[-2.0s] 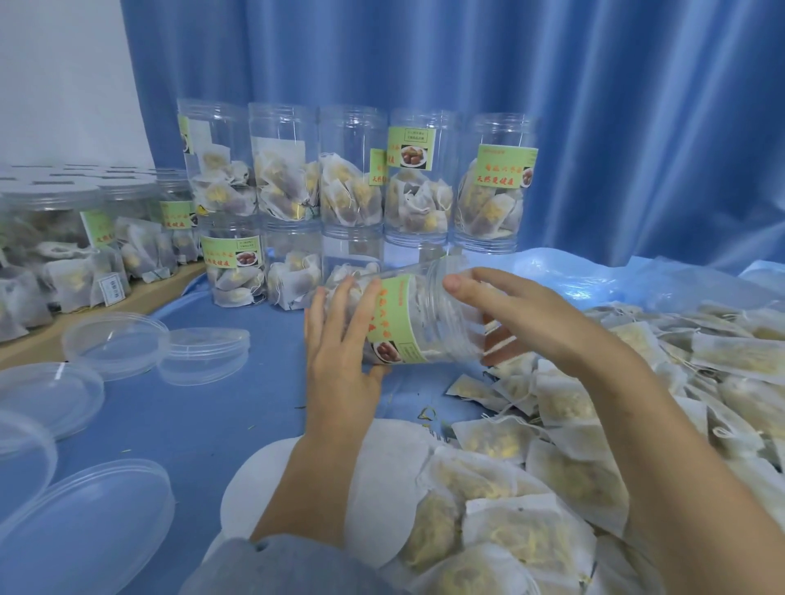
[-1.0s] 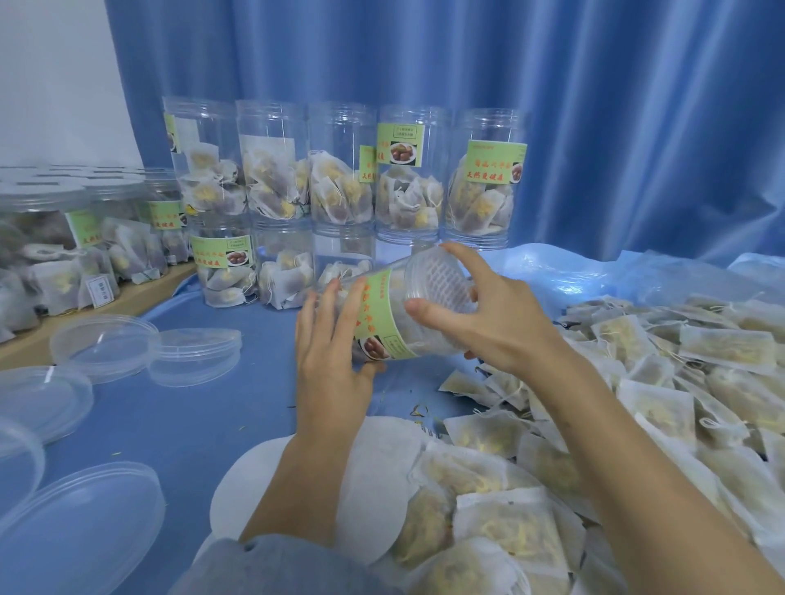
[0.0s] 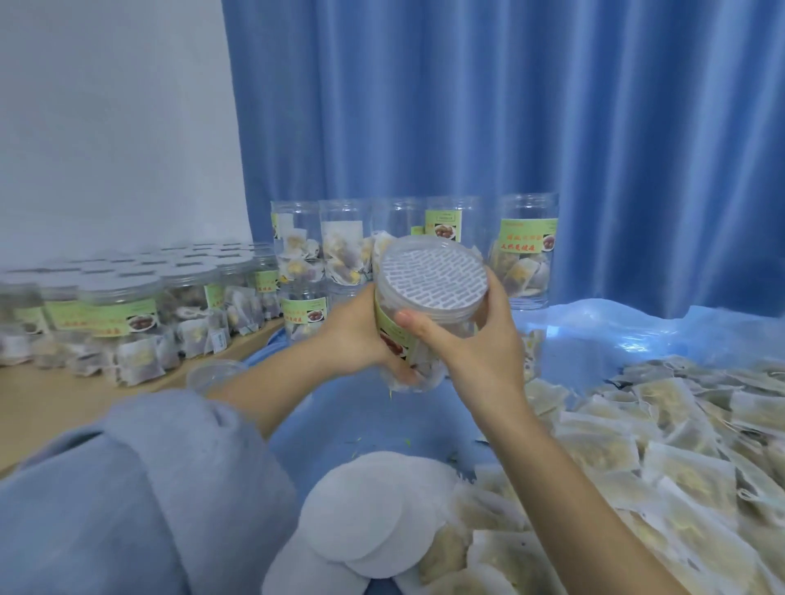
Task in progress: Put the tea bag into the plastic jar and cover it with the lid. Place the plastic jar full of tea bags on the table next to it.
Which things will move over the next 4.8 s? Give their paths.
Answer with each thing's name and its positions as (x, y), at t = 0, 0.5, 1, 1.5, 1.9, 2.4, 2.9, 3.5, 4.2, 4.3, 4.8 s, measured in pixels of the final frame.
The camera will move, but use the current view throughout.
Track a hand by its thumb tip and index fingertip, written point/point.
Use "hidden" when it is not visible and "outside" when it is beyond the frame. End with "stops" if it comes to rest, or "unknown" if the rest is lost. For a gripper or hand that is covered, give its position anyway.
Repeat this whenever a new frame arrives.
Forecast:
clear plastic jar with green label: (421, 336) (235, 343) (18, 385) outside stops
clear plastic jar lid: (432, 277) (237, 282) (16, 309) outside stops
clear plastic jar with green label: (525, 252) (525, 252) (525, 252) (525, 252) (525, 252) (525, 252) (525, 252) (523, 236) (379, 356) (380, 366) (395, 375)
left hand: (422, 388)/(415, 300) (187, 407)/(176, 302) outside outside (43, 369)/(47, 341) (404, 294)/(401, 287) (496, 243)/(484, 233) (488, 261)/(466, 239) (401, 383)/(348, 342) (401, 392)/(343, 354) (405, 407)/(358, 367)
right hand: (394, 315)/(460, 256) (114, 359)/(186, 271) outside outside/(3, 339) (13, 345)/(29, 327) (385, 276)/(382, 275) (510, 225)/(554, 164) (513, 224)/(539, 194) (378, 360)/(392, 314) (379, 368)/(399, 309) (480, 427)/(483, 421)

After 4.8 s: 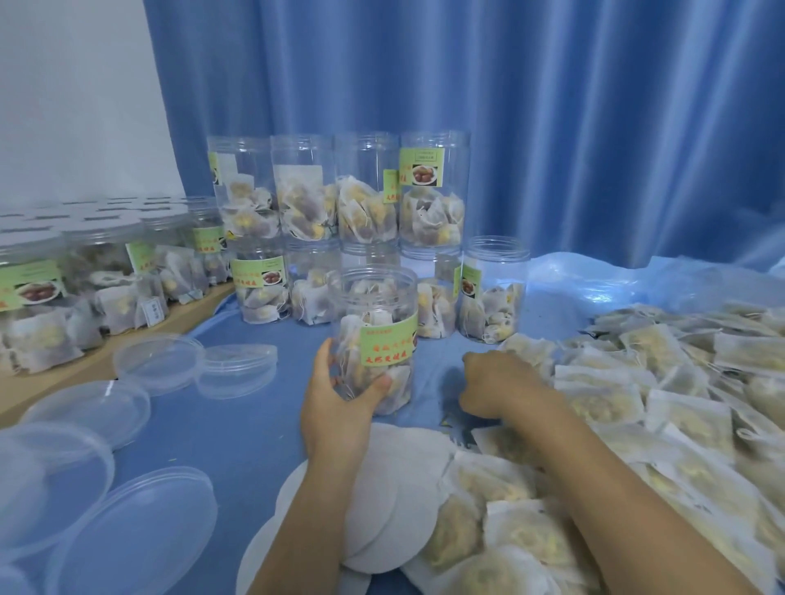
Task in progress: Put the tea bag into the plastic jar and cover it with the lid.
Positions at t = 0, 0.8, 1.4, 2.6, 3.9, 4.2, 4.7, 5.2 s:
clear plastic jar with green label: (375, 339) (368, 345) (368, 354) stops
clear plastic jar lid: (237, 361) (237, 361) (237, 361) (219, 367) (279, 364) (251, 361) (266, 372) (306, 307)
round white seal liner with printed back: hidden hidden (342, 504) (263, 364) (312, 323) (310, 325) (234, 386) (283, 313)
round white seal liner with printed back: hidden hidden hidden (296, 373) (306, 463) stops
left hand: (391, 373)/(333, 333) (388, 379)/(336, 340) (325, 373)/(327, 364) (261, 408)/(227, 391) (181, 364)/(209, 352) (241, 383)/(232, 375) (257, 358)/(275, 356) (199, 258)/(221, 281)
right hand: (471, 388)/(472, 381) (386, 271)/(378, 275) (327, 462)/(372, 431) (310, 350)/(281, 321) (351, 303)/(338, 309) (353, 308)/(344, 299) (226, 386)/(254, 336) (275, 339)/(309, 260)

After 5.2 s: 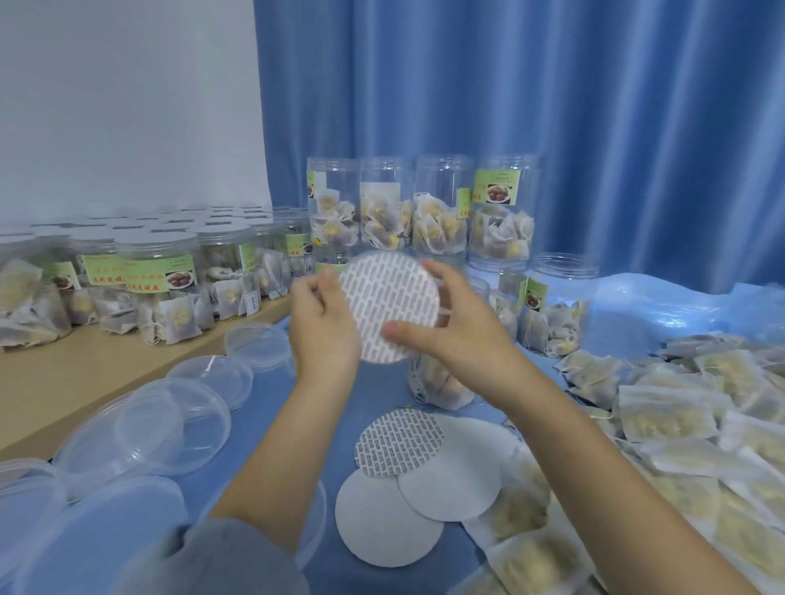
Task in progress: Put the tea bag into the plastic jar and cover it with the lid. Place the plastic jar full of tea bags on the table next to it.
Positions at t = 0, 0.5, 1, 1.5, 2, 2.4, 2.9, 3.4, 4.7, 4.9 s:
clear plastic jar with green label: (444, 362) (444, 362) (448, 339) (445, 328) (444, 329) (447, 327) (472, 321) (427, 278) (10, 310) (21, 306)
clear plastic jar lid: (388, 307) (511, 292) (509, 292) (500, 317) (502, 324) (499, 316) (478, 277) (446, 235) outside outside
round white seal liner with printed back: (388, 307) (518, 291) (513, 292) (503, 314) (507, 324) (504, 312) (481, 274) (449, 232) outside outside
left hand: (323, 259)/(334, 278) (475, 240)/(492, 252) (489, 362)/(412, 310) (466, 364)/(427, 295) (445, 373)/(434, 295) (457, 359)/(423, 295) (510, 357)/(426, 288) (453, 337)/(390, 236) (4, 369)/outside (36, 372)/(26, 340)
right hand: (379, 327)/(405, 265) (490, 311)/(502, 253) (487, 290)/(527, 228) (485, 351)/(487, 258) (497, 285)/(505, 280) (465, 314)/(496, 264) (451, 305)/(509, 235) (422, 284)/(456, 233) (24, 342)/(64, 294) (48, 345)/(75, 302)

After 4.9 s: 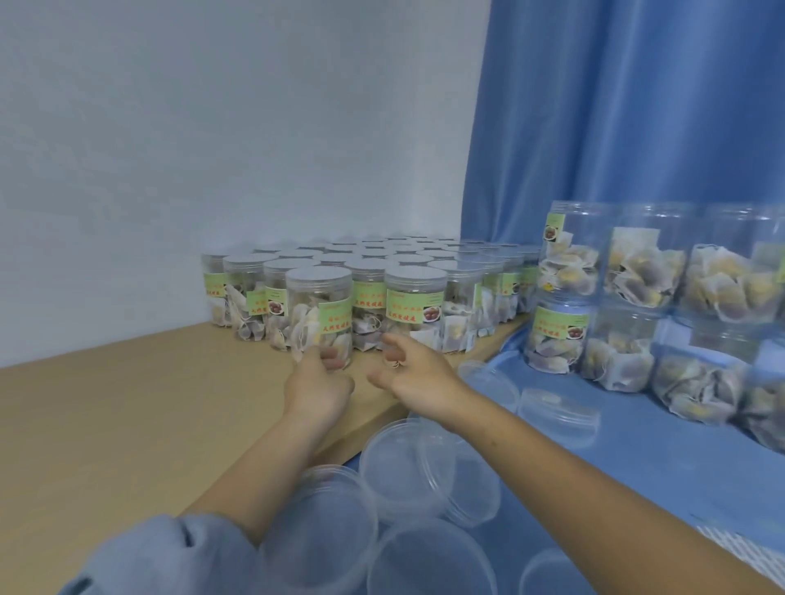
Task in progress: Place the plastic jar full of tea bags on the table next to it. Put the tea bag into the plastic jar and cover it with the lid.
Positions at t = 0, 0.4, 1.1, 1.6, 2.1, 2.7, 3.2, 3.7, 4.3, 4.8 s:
round white seal liner with printed back: (746, 551) (746, 551) (746, 551) (746, 551) (746, 551) (746, 551) (746, 551) (746, 551) outside (612, 360)
left hand: (346, 387)/(335, 355) (610, 356)/(613, 346) outside outside outside outside (746, 492)/(755, 479) (712, 456)/(725, 446) (703, 475)/(710, 465) (607, 450)/(605, 452)
right hand: (366, 368)/(374, 330) (606, 333)/(591, 321) outside outside outside outside outside outside (711, 580)/(708, 525) (608, 394)/(594, 369)

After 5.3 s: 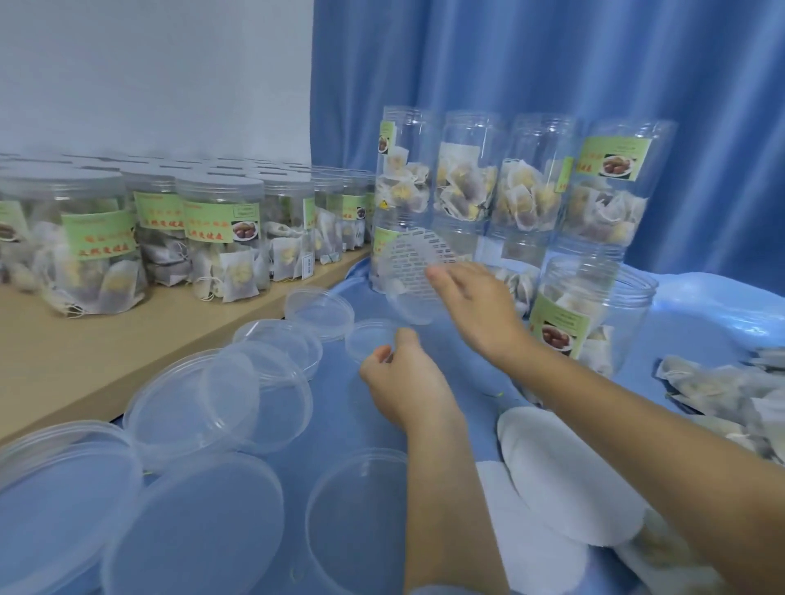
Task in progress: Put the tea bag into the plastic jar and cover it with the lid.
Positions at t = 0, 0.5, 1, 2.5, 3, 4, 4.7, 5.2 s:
clear plastic jar with green label: (586, 325) (586, 325) (586, 325) (597, 312) (604, 319) (626, 312) (436, 216) (113, 249)
clear plastic jar lid: (406, 307) (462, 332) (484, 302) (644, 296) (646, 311) (614, 245) (452, 143) (111, 167)
round white seal liner with printed back: (421, 261) (589, 246) (526, 299) (694, 291) (687, 307) (648, 237) (471, 124) (95, 155)
left hand: (411, 332)/(402, 344) (453, 326)/(449, 320) (488, 277)/(494, 281) (595, 369)/(562, 277) (578, 373)/(567, 281) (662, 346)/(576, 257) (459, 301)/(429, 216) (156, 287)/(101, 246)
right hand: (434, 267)/(427, 283) (593, 270)/(597, 219) (502, 363)/(493, 307) (668, 297)/(663, 235) (662, 318)/(643, 265) (629, 304)/(637, 243) (437, 215)/(464, 165) (33, 212)/(138, 196)

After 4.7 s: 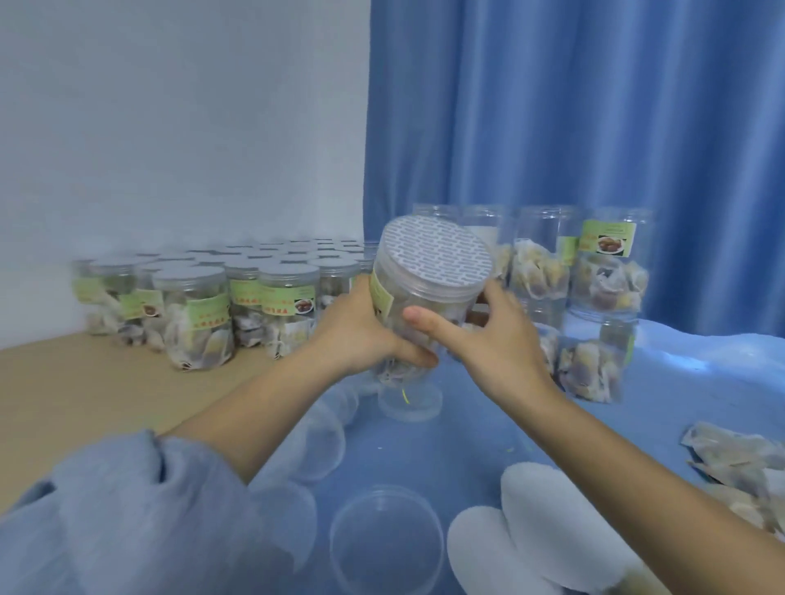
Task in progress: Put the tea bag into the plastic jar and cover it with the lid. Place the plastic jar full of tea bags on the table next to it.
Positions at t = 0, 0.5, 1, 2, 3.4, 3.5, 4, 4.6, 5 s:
clear plastic jar with green label: (418, 309) (217, 328) (223, 333) (341, 300) hidden hidden hidden hidden hidden
clear plastic jar with green label: (612, 263) hidden hidden (618, 254) (590, 369) (589, 373) (571, 394) (575, 395) (579, 397)
clear plastic jar lid: (435, 255) (215, 274) (217, 284) (340, 261) hidden hidden hidden hidden hidden
round white seal liner with printed back: (438, 250) (215, 269) (217, 281) (340, 258) hidden hidden hidden hidden hidden
white tea bag: hidden hidden hidden hidden (720, 537) (720, 537) (715, 529) (658, 332) hidden
left hand: (439, 368)/(423, 303) (240, 354)/(209, 325) (200, 352)/(190, 329) (634, 276)/(600, 263) (636, 418)/(570, 365) (638, 430)/(564, 371) (613, 436)/(545, 391) (603, 440)/(540, 406) (593, 440)/(545, 407)
right hand: (405, 316)/(442, 271) (178, 309)/(234, 290) (238, 331)/(280, 291) (628, 260)/(635, 236) (602, 391)/(664, 313) (603, 405)/(663, 332) (619, 490)/(640, 496) (674, 319)/(701, 318) (608, 355)/(622, 347)

